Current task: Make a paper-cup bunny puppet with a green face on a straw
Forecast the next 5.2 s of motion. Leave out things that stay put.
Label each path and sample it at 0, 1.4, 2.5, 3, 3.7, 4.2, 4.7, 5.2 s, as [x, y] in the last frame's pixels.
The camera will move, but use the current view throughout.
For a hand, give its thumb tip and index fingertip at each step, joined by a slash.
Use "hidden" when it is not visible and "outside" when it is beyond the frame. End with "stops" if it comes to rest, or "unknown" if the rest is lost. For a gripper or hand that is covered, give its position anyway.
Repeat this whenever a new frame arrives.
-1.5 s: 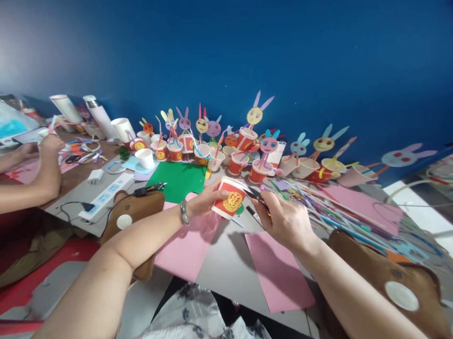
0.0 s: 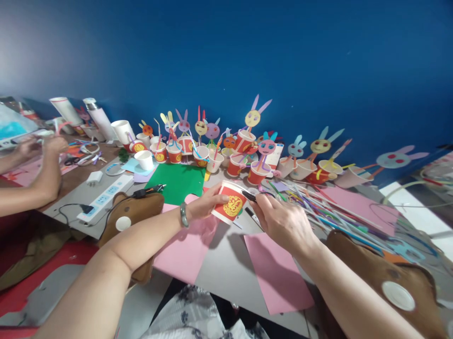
red paper cup with gold emblem: [229, 203] [227, 204] [229, 207] [229, 207] [229, 204] [233, 204] [236, 206] [237, 198]
small black thread snips: [250, 196] [250, 199] [250, 202] [250, 201] [262, 227] [257, 198] [249, 200] [250, 197]
left hand: [232, 199]/[237, 191] [230, 196]/[238, 201] [232, 202]/[240, 201] [233, 201]/[240, 199] [228, 197]/[239, 195] [231, 202]/[235, 186] [233, 198]/[239, 195] [234, 190]/[238, 193]
right hand: [254, 202]/[260, 206] [253, 204]/[262, 211] [256, 207]/[264, 214] [255, 208]/[263, 214] [272, 235]/[271, 239] [251, 203]/[259, 210] [243, 204]/[248, 209] [246, 201]/[248, 205]

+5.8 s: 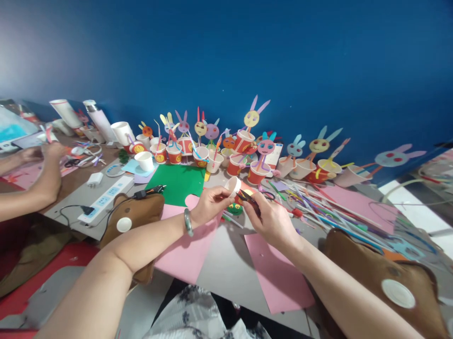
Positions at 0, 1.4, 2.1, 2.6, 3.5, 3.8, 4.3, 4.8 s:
red paper cup with gold emblem: [239, 193] [238, 195] [239, 201] [237, 207] [236, 210] [236, 210] [235, 214] [235, 217]
right hand: [244, 202]/[246, 200] [247, 203]/[248, 202] [249, 204]/[252, 208] [250, 204]/[255, 210] [249, 205]/[255, 208] [248, 205]/[254, 209] [250, 205]/[256, 210] [251, 207]/[258, 213]

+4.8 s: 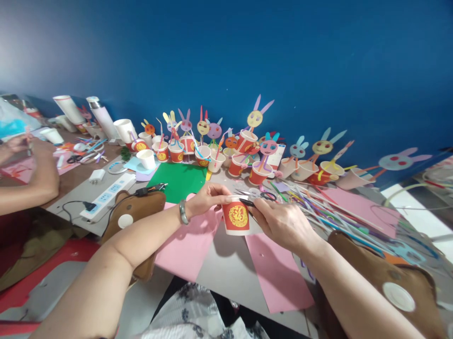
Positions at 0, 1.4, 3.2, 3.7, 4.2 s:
red paper cup with gold emblem: [236, 217] [232, 226] [242, 204] stops
small black thread snips: [248, 202] [245, 209] hidden [253, 191] [252, 192]
left hand: [235, 199]/[230, 203] [234, 206]/[229, 207] [232, 196]/[228, 195] [234, 192]/[230, 194] [233, 190]/[230, 192]

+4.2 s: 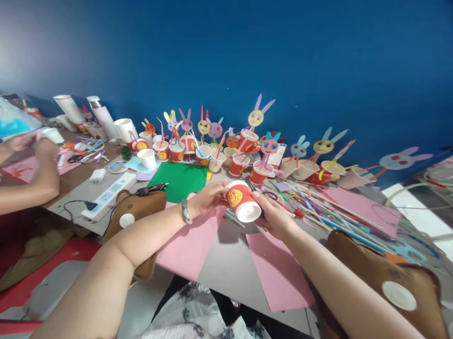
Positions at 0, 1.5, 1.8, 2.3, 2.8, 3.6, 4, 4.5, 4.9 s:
small black thread snips: [253, 191] [255, 199] [255, 198] [248, 198] [248, 198] stops
right hand: [251, 190]/[250, 204] [234, 208]/[250, 203] [242, 199]/[252, 202] [245, 202]/[250, 206] stops

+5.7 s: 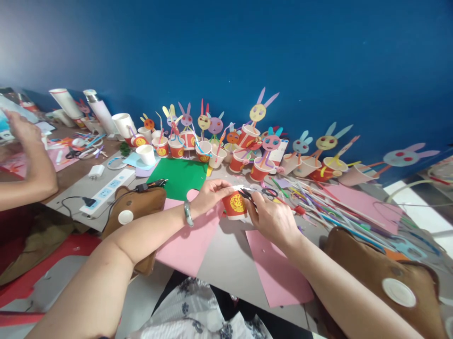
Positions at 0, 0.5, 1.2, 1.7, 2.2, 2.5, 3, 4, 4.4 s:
red paper cup with gold emblem: [235, 203] [235, 202] [237, 200] [237, 202] [233, 205] [231, 206] [230, 212] stops

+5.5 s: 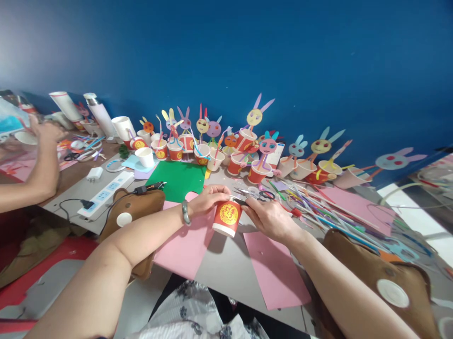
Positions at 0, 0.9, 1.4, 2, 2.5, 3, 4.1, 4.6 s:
red paper cup with gold emblem: [227, 218] [228, 213] [229, 209] [229, 209] [227, 208] [233, 194] [232, 192] [235, 206]
small black thread snips: [241, 202] [245, 197] [245, 200] [246, 201] [246, 202] [254, 193] hidden hidden
left hand: [233, 197]/[228, 200] [232, 198]/[231, 198] [233, 200]/[228, 199] [232, 197]/[230, 199] [223, 180]/[224, 179] [235, 203]/[233, 180] [237, 208]/[230, 170] [236, 212]/[234, 192]
right hand: [244, 207]/[249, 213] [238, 200]/[240, 204] [238, 201]/[243, 207] [238, 201]/[244, 208] [238, 200]/[244, 207] [252, 194]/[246, 198] unknown

